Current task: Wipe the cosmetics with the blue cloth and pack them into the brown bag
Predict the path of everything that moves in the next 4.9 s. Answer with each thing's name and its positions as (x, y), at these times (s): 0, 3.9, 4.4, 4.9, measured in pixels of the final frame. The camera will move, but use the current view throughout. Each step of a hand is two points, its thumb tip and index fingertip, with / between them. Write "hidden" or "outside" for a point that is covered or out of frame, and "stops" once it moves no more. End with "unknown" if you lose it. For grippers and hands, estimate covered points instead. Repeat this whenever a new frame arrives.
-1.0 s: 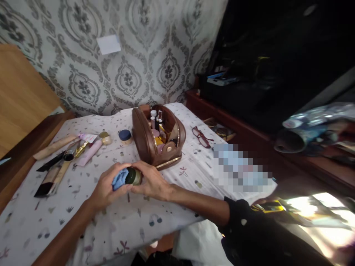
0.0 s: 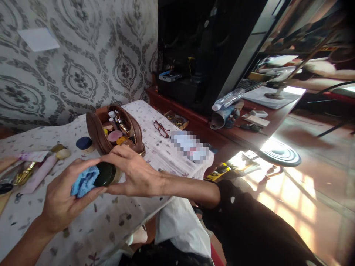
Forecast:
blue cloth: (85, 182) (93, 159) (69, 153) (68, 153)
jar with dark green lid: (107, 174) (114, 141) stops
left hand: (100, 180)/(97, 158) (104, 162)/(113, 153) (70, 155)/(70, 144) (67, 155)/(68, 148)

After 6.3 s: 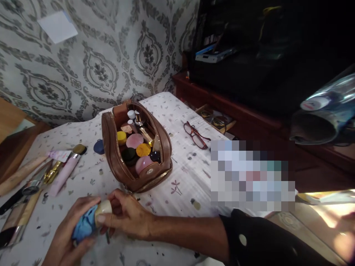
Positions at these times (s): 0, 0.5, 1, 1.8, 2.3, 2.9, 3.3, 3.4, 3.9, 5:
blue cloth: (85, 225) hidden hidden (88, 217) (84, 208) (84, 215) (83, 226) (82, 227) (91, 235) (113, 188)
small cream jar with gold lid: (103, 212) (112, 187) (103, 192) (79, 230) (75, 240) (73, 241) (80, 233) (80, 232) (82, 233) (124, 140)
right hand: (90, 224)/(104, 208) (105, 193)/(102, 213) (99, 203)/(105, 206) (84, 229)/(97, 216) (84, 246)/(95, 212) (82, 251)/(94, 212) (84, 234)/(94, 211) (83, 235)/(93, 210) (84, 240)/(104, 206) (124, 148)/(124, 137)

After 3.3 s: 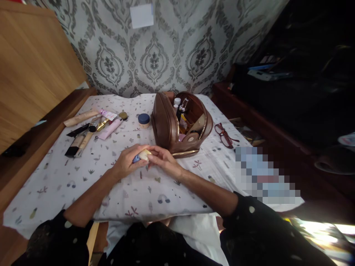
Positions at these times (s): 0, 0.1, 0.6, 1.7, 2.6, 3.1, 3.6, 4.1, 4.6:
blue cloth: (136, 158) (136, 158) (136, 167) (171, 138) (156, 142) (156, 143) (153, 144) (147, 139) (143, 143)
small cream jar with gold lid: (145, 155) (145, 154) (146, 156) (194, 108) hidden hidden (177, 132) (177, 132) hidden
left hand: (147, 161)/(149, 148) (146, 160)/(149, 146) (140, 168)/(140, 165) (165, 138)/(178, 129) (159, 148)/(173, 143) (158, 149)/(172, 144) (155, 152)/(164, 149) (151, 144)/(155, 142) (145, 143)/(148, 142)
right hand: (147, 157)/(144, 152) (147, 157)/(144, 152) (144, 161)/(150, 153) (188, 115)/(187, 109) (173, 131)/(171, 134) (179, 126)/(177, 130) (194, 120)/(197, 124) (196, 125)/(194, 131) (172, 151)/(169, 153)

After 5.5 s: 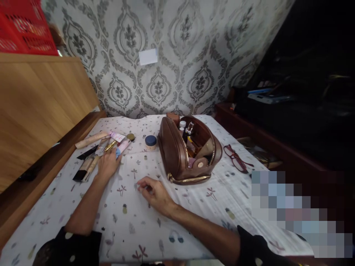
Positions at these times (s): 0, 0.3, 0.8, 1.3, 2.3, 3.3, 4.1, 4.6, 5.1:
blue cloth: (118, 152) (121, 154) (118, 154) (119, 160) (121, 177) (139, 178) (146, 178) (147, 188) (140, 172)
pale pink squeeze tube: (123, 146) (127, 148) (134, 155) stops
pink lip gloss with shiny cap: (102, 147) (102, 147) (102, 147) (103, 147) (137, 169) (140, 171) (149, 169) (151, 165) (145, 183)
left hand: (119, 154)/(115, 149) (123, 155)/(122, 151) (118, 154)/(119, 151) (120, 148)/(117, 144) (131, 170)/(130, 168) (148, 162)/(142, 173) (144, 158)/(149, 170) (140, 167)/(151, 165) (140, 162)/(141, 163)
right hand: (140, 189)/(135, 187) (135, 202)/(130, 199) (133, 207)/(130, 208) (134, 208)/(130, 209) (141, 178)/(142, 172) (145, 176)/(142, 181) (149, 181)/(148, 163) (149, 174)/(148, 164) (139, 181)/(143, 170)

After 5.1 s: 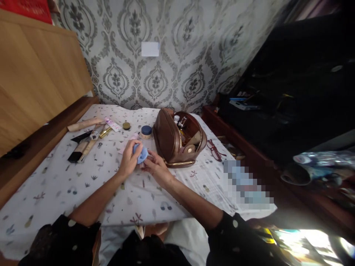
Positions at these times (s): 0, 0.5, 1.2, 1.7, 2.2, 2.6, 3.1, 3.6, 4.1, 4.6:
blue cloth: (140, 153) (139, 151) (144, 155) (141, 151) (142, 155) (141, 152) (143, 152) (143, 169) (140, 156) (145, 168)
pink lip gloss with shiny cap: (143, 163) (147, 154) (155, 157) (156, 158) (154, 157) (153, 157) (152, 159) (151, 158) (149, 162) (150, 157)
left hand: (141, 144)/(141, 145) (139, 145)/(139, 143) (146, 148)/(149, 149) (144, 149)/(144, 149) (144, 147)/(148, 145) (145, 153)/(145, 147) (148, 152)/(147, 153) (147, 170)/(149, 170) (144, 155)/(143, 156) (149, 169)/(150, 168)
right hand: (142, 158)/(143, 152) (144, 154)/(145, 151) (148, 156)/(150, 154) (149, 153)/(150, 151) (144, 155)/(147, 151) (151, 149)/(148, 151) (152, 150)/(148, 152) (150, 148)/(149, 148) (148, 151)/(146, 154) (149, 148)/(147, 150)

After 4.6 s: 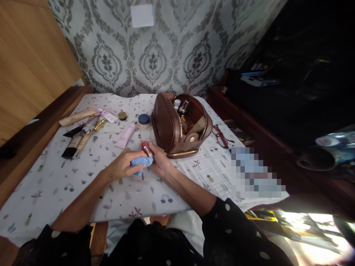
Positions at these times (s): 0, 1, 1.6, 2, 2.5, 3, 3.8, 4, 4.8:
blue cloth: (141, 163) (134, 152) (135, 151) (141, 163) (130, 149) (130, 149) (134, 152) (135, 153) (137, 155)
pink lip gloss with shiny cap: (147, 150) (148, 153) (149, 154) (147, 149) (147, 159) (182, 96) hidden hidden hidden
left hand: (146, 164)/(147, 162) (141, 152)/(139, 152) (141, 152)/(139, 152) (145, 165)/(145, 164) (135, 148)/(133, 146) (135, 147)/(134, 145) (137, 152)/(137, 150) (138, 153)/(138, 149) (139, 155)/(140, 151)
right hand: (145, 140)/(144, 142) (144, 141)/(143, 142) (144, 142)/(142, 144) (146, 141)/(143, 141) (141, 150)/(138, 150) (180, 102)/(178, 95) (188, 115)/(185, 114) stops

